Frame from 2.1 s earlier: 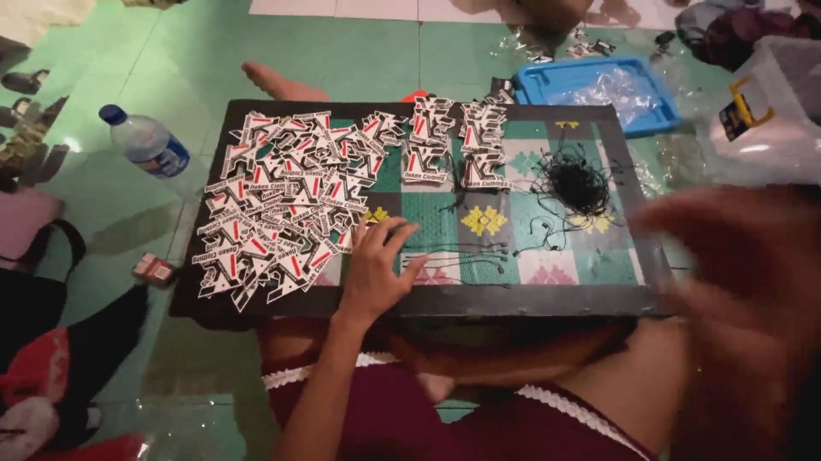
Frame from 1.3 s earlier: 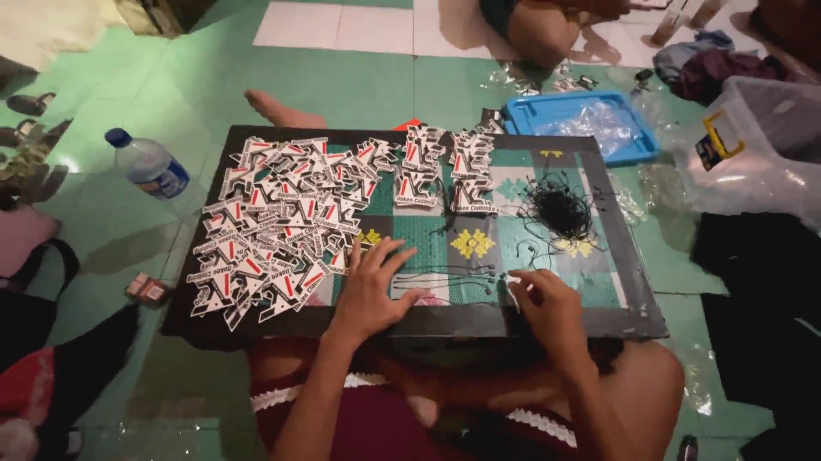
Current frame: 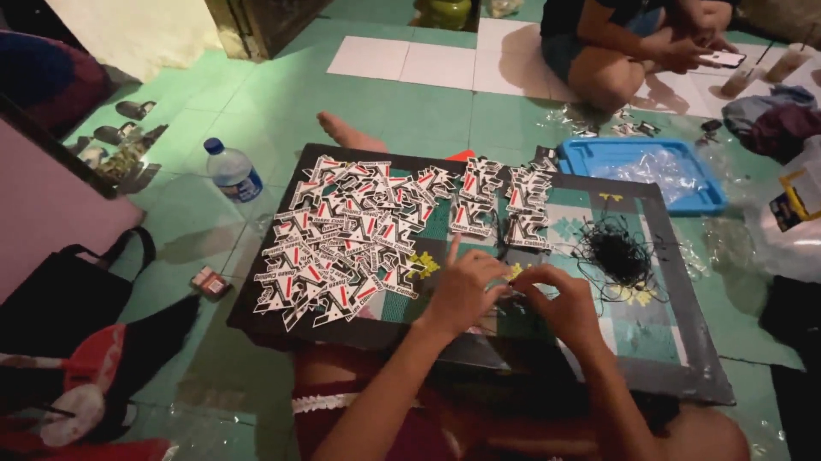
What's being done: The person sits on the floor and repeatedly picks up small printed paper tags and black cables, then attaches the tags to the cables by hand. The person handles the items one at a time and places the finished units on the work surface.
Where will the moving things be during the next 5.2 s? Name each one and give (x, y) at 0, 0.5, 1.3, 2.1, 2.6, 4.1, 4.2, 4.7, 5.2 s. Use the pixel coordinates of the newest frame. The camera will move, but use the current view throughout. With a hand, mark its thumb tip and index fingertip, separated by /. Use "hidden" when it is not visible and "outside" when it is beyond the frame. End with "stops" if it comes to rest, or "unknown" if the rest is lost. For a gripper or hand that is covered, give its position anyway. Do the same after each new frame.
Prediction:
black tag cord: (509, 286) (494, 285) (491, 290) stops
black tag cord: hidden hidden hidden (572, 304) (571, 309) (517, 256) (515, 254) (515, 259) (498, 278)
left hand: (508, 288)/(511, 273) (456, 282)/(455, 279) (446, 287)/(446, 286) (439, 284)/(447, 279) (441, 284)/(449, 278) (511, 263)/(507, 262) (496, 254)/(497, 258) (514, 268)/(514, 266) (462, 271)/(456, 264)
right hand: (520, 287)/(516, 282) (544, 294)/(534, 287) (550, 295)/(539, 293) (585, 305)/(578, 301) (564, 318)/(560, 318) (533, 258)/(527, 252) (540, 259)/(534, 255) (526, 259)/(521, 253) (538, 282)/(539, 275)

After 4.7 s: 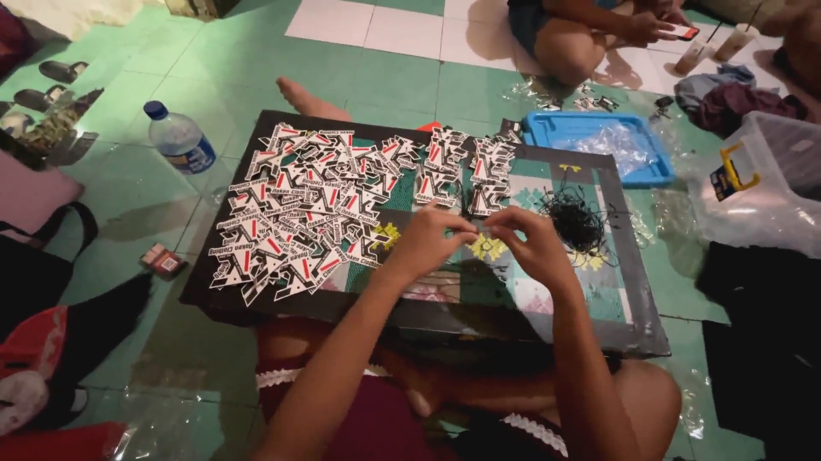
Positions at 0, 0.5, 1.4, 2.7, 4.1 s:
black tag cord: (480, 229) (463, 250) (459, 255) stops
left hand: (478, 238)/(478, 237) (428, 243)/(423, 236) (415, 247)/(419, 248) (390, 262)/(415, 259) (389, 263)/(415, 261)
right hand: (490, 229)/(485, 223) (502, 253)/(503, 246) (515, 265)/(507, 255) (520, 277)/(509, 269) (511, 277)/(506, 268)

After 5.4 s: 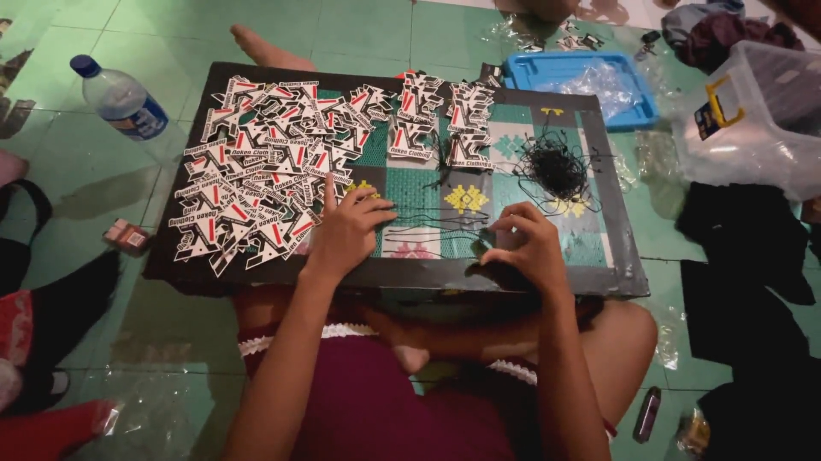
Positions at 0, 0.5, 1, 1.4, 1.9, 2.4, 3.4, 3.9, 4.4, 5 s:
black tag cord: hidden (529, 211) (525, 215) (517, 216) (505, 209) (443, 198) (433, 202) stops
black tag cord: hidden hidden hidden hidden hidden hidden hidden (542, 198) (548, 200) (528, 219)
left hand: (368, 221)/(394, 220) (367, 222)/(394, 220) (390, 211)/(405, 206) (517, 211)/(513, 206) (500, 199)/(496, 200) (404, 188)/(401, 192) (387, 202)/(391, 200) (384, 198)/(394, 185) (385, 198)/(395, 182) (395, 200)/(402, 187)
right hand: (474, 259)/(490, 230) (529, 211)/(532, 207) (522, 216)/(525, 214) (515, 216)/(524, 214) (512, 216)/(514, 210) (497, 203)/(490, 199) (491, 209)/(480, 204) (535, 200)/(539, 199) (547, 195)/(548, 193) (533, 211)/(534, 209)

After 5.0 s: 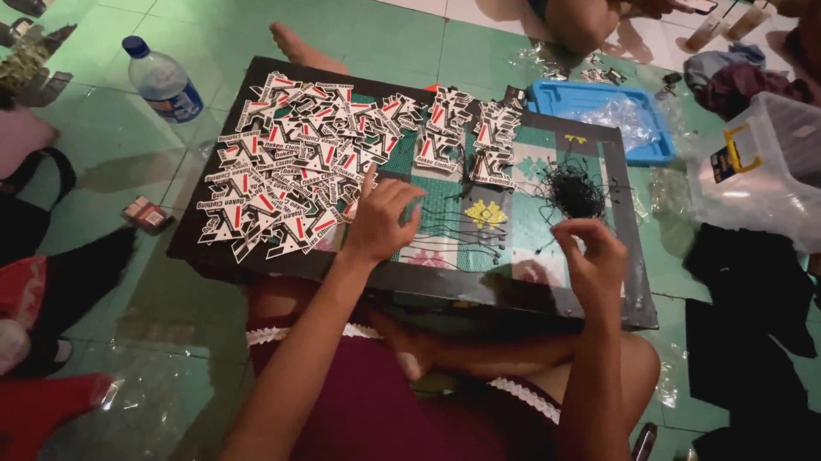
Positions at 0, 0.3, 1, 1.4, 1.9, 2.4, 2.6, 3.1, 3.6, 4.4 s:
black tag cord: (549, 239) (494, 240) (480, 246) (463, 271) (454, 272) stops
black tag cord: hidden hidden hidden hidden hidden hidden hidden (590, 229) (614, 231) (563, 233)
left hand: (419, 207)/(427, 195) (484, 241)/(480, 218) (465, 241)/(467, 238) (427, 272)/(425, 265) (417, 267)/(412, 264) (408, 263)/(407, 259) stops
right hand: (555, 233)/(556, 231) (501, 239)/(503, 233) (492, 252)/(490, 243) (502, 282)/(501, 275) (500, 290)/(498, 282) (526, 271)/(526, 267) (575, 249)/(575, 243) (596, 232)/(597, 231) (629, 230)/(624, 226) (594, 212)/(589, 227)

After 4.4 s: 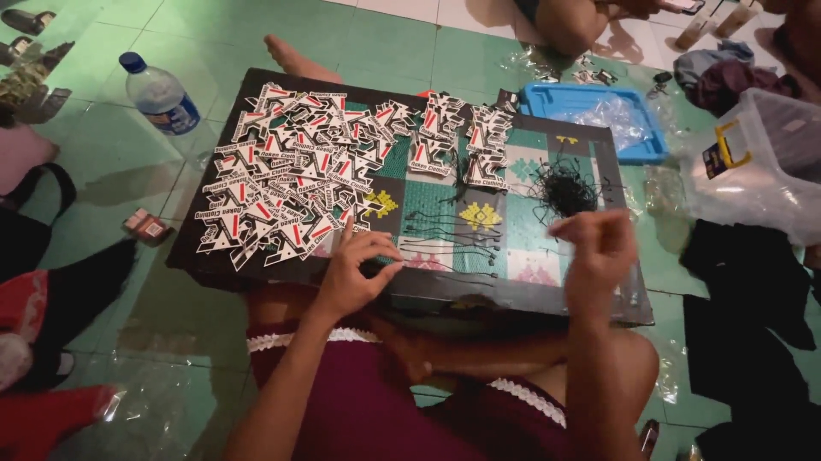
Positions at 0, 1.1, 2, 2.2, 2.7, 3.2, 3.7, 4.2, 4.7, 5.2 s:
black tag cord: (553, 232) (409, 267) (440, 287) (441, 289) (442, 290) stops
white, red and black printed paper tag: hidden hidden (332, 177) (332, 177) (332, 177) (332, 177) (335, 160) (361, 160) (418, 171) (416, 171)
left hand: (402, 267)/(401, 264) (397, 268)/(389, 267) (398, 275)/(392, 276) (397, 279)/(389, 279) (397, 278)/(383, 280) (365, 204)/(351, 203) (367, 186)/(345, 170) (364, 165)/(364, 157) (422, 178)/(422, 171) (420, 181)/(419, 172)
right hand: (582, 210)/(577, 225) (416, 275)/(406, 267) (488, 294)/(483, 290) (492, 295)/(485, 292) (491, 297)/(488, 291) (490, 298)/(488, 291) (487, 296)/(487, 289) (489, 296)/(488, 294) (466, 214)/(458, 212) (464, 197)/(460, 189)

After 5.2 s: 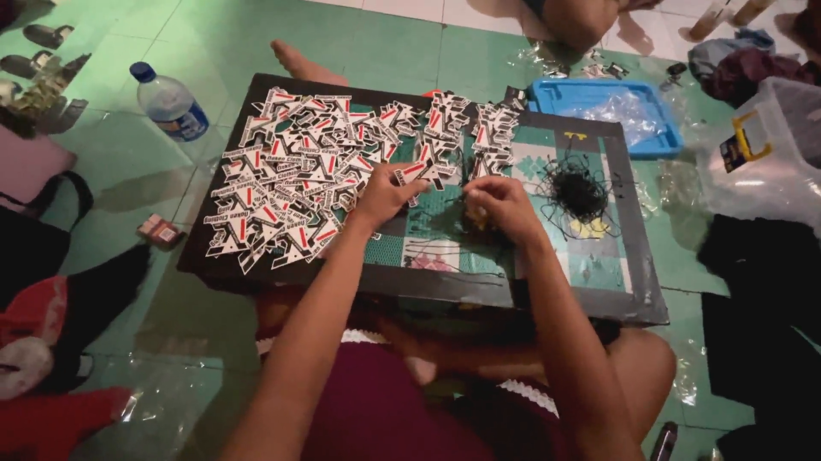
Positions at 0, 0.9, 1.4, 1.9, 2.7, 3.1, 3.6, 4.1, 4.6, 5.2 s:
black tag cord: (449, 215) (449, 215) (449, 215) (448, 213) (439, 202) (449, 189) (442, 196) (444, 199) (439, 198) (437, 196)
white, red and black printed paper tag: (418, 173) (417, 176) (419, 177) (419, 177) (420, 177) (422, 182) (425, 182) stops
left hand: (423, 182)/(423, 174) (428, 187)/(429, 182) (430, 188)/(432, 182) (423, 189)/(424, 183) (430, 190)/(432, 181) (427, 192)/(428, 180) (432, 197)/(431, 187) (439, 212)/(448, 188) (434, 199)/(444, 186) (439, 189)/(437, 188)
right hand: (469, 197)/(465, 190) (471, 202)/(468, 198) (469, 197)/(466, 196) (470, 204)/(471, 202) (452, 205)/(440, 197) (458, 195)/(455, 184) (450, 197)/(449, 190) (449, 195)/(454, 192) (451, 193)/(457, 183) (446, 194)/(449, 195)

